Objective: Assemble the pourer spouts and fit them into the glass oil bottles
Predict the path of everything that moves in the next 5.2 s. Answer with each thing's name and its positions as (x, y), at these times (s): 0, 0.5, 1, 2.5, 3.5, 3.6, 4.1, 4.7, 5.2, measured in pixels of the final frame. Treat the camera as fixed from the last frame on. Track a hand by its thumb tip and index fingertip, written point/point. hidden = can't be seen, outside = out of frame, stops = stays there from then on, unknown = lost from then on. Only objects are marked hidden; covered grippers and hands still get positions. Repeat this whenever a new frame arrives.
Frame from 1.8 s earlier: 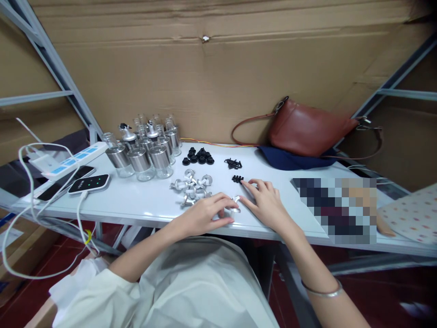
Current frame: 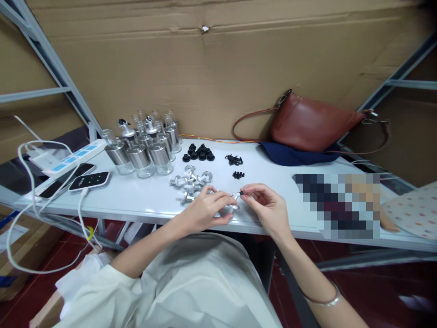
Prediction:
silver pourer spout body: (233, 200) (236, 199) (240, 197) (245, 194) (244, 195) (246, 194) (244, 198) (236, 199) (233, 202)
small black nozzle tip: (242, 193) hidden hidden hidden hidden hidden hidden hidden (246, 204)
black ribbed stopper: (210, 157) (210, 157) (210, 157) (210, 157) (211, 149) (220, 160) (223, 199) stops
left hand: (231, 213)/(236, 206) (234, 215)/(239, 206) (233, 212)/(242, 204) (211, 166)/(215, 158) (211, 150)/(213, 148) (217, 162)/(218, 159) (219, 204)/(215, 201) (222, 208)/(215, 203) (218, 200)/(215, 201)
right hand: (242, 195)/(245, 194) (244, 190)/(235, 192) (247, 192)/(234, 194) (248, 189)/(245, 190) (248, 190)/(245, 190) (249, 190)/(246, 190) (248, 192)/(251, 193) (243, 200)/(250, 195) (236, 206)/(234, 200)

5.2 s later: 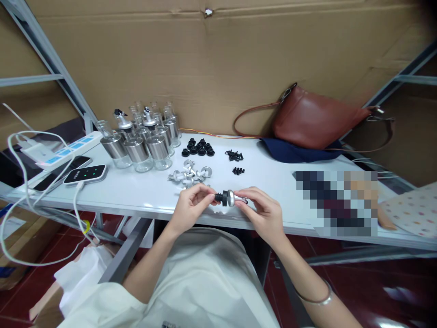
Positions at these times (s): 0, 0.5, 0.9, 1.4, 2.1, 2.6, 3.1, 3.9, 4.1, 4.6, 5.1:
left hand: (217, 195)/(214, 197) (219, 198)/(216, 194) (221, 200)/(218, 196) (222, 200)/(228, 198) (223, 201)/(219, 197) (224, 202)/(222, 198) (224, 203)/(222, 201) (223, 199)/(219, 201) (224, 205)/(224, 204) (220, 197)/(223, 192) (221, 198)/(218, 197)
right hand: (236, 202)/(234, 197) (237, 203)/(226, 201) (234, 208)/(226, 206) (234, 193)/(232, 202) (232, 202)/(227, 203) (233, 196)/(233, 208) (234, 197)/(232, 205) (231, 205)/(229, 205) (232, 197)/(233, 209) (233, 198)/(229, 201) (233, 202)/(227, 201)

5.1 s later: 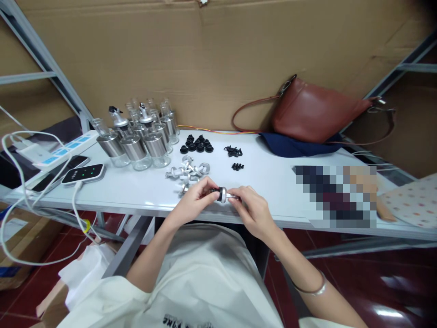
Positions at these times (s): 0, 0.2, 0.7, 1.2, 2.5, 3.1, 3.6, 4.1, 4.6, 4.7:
silver pourer spout body: (225, 195) (228, 195) (230, 194) (228, 195) (225, 202) (232, 198) (230, 200) (225, 201) (229, 185) (229, 186)
left hand: (220, 194)/(216, 194) (221, 200)/(219, 196) (220, 190)/(214, 198) (221, 198)/(221, 194) (223, 202)/(214, 199) (224, 203)/(223, 195) (224, 203)/(217, 197) (222, 205)/(217, 201) (220, 195)/(221, 189) (221, 196)/(220, 191)
right hand: (231, 198)/(226, 197) (233, 193)/(230, 200) (233, 196)/(231, 198) (232, 196)/(229, 200) (229, 204)/(225, 207) (237, 191)/(234, 203) (232, 203)/(229, 203) (229, 202)/(227, 205) (233, 195)/(230, 187) (231, 197)/(228, 186)

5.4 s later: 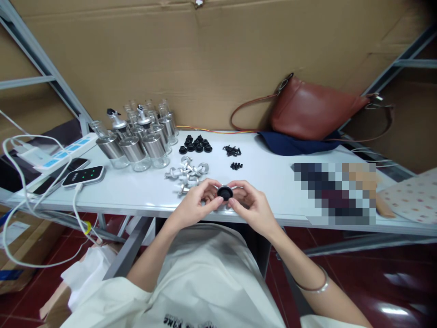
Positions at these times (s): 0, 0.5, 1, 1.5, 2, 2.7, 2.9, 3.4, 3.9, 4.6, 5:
silver pourer spout body: (226, 188) (223, 194) (223, 195) (224, 189) (219, 188) (218, 192) (217, 195) (219, 199) (220, 201) (217, 183) (216, 186)
small black nozzle tip: hidden hidden hidden (225, 180) (214, 177) hidden hidden hidden hidden hidden (212, 174)
black ribbed stopper: (225, 193) (223, 200) (223, 202) (224, 197) (221, 197) (229, 195) (228, 197) (228, 200) (230, 202) (220, 191) (214, 195)
left hand: (223, 199)/(222, 190) (219, 209)/(215, 200) (218, 211)/(215, 202) (219, 203)/(220, 192) (222, 202)/(220, 192) (223, 200)/(220, 184) (224, 203)/(224, 192) (226, 209)/(228, 193) (228, 212)/(230, 195) (216, 176)/(215, 180) (216, 178)/(217, 181)
right hand: (228, 200)/(227, 190) (229, 208)/(223, 196) (229, 210)/(222, 200) (225, 204)/(227, 195) (227, 199)/(223, 191) (231, 201)/(230, 195) (229, 202)/(227, 194) (230, 204)/(228, 201) (229, 200)/(231, 202) (237, 177)/(233, 180) (240, 150)/(240, 153)

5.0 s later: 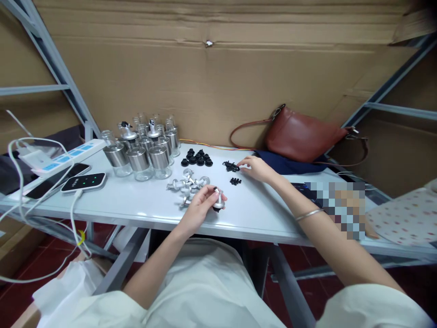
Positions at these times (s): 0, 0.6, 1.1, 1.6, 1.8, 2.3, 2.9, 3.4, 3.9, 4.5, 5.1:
small black nozzle tip: (216, 189) (214, 189) (224, 195) (224, 197) (224, 196) hidden hidden hidden hidden hidden hidden
black flip lever cap: (237, 168) (238, 209) (237, 197) (232, 189) (227, 188) (220, 191) (216, 190) (218, 193) (221, 187) (219, 188) (219, 194)
left hand: (220, 192)/(219, 195) (219, 192)/(219, 195) (227, 201)/(218, 185) (227, 203)/(219, 186) (226, 202)/(217, 185) (221, 197)/(216, 182) (214, 193)/(212, 186) (218, 195)/(215, 190) (219, 195)/(218, 187) (217, 195)/(209, 184) (220, 197)/(216, 191)
right hand: (239, 167)/(239, 169) (240, 205)/(235, 208) (238, 197)/(234, 193) (236, 192)/(232, 191) (230, 195)/(231, 192) (226, 200)/(223, 196) (212, 210)/(219, 193) (213, 211)/(222, 205) (224, 205)/(228, 208) (216, 206)/(223, 190) (220, 206)/(217, 192)

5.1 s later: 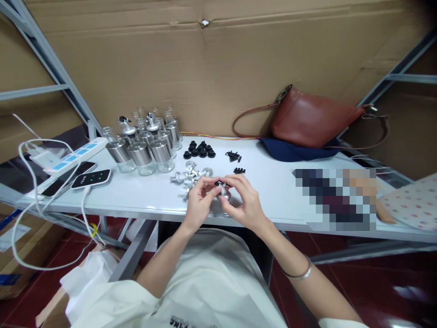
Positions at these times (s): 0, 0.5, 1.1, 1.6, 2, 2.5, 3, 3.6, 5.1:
silver pourer spout body: (223, 192) (221, 181) (221, 183) (229, 183) (234, 186) (234, 192) (248, 192) (253, 170) (238, 148)
black ribbed stopper: hidden (230, 184) (230, 185) (235, 191) (233, 193) (231, 200) (243, 200) (241, 171) (236, 160)
black flip lever cap: (221, 184) (214, 176) (210, 181) (225, 173) (238, 173) (239, 182) (254, 184) (257, 160) (237, 136)
glass oil bottle with steel sleeve: (119, 151) (119, 151) (119, 151) (119, 151) (118, 150) (101, 151) (223, 195) (227, 185) (229, 190)
left hand: (222, 187)/(219, 181) (215, 182)/(207, 179) (219, 184)/(211, 180) (166, 157)/(152, 142) (114, 136)/(101, 130) (82, 130)/(69, 128) (222, 169)/(220, 154) (238, 177)/(228, 160) (246, 189)/(227, 152)
right hand: (223, 195)/(218, 182) (223, 190)/(226, 177) (230, 188)/(230, 186) (230, 193)/(231, 187) (227, 191)/(231, 187) (222, 194)/(232, 175) (233, 191)/(245, 178) (246, 175)/(245, 167) (227, 172)/(225, 153)

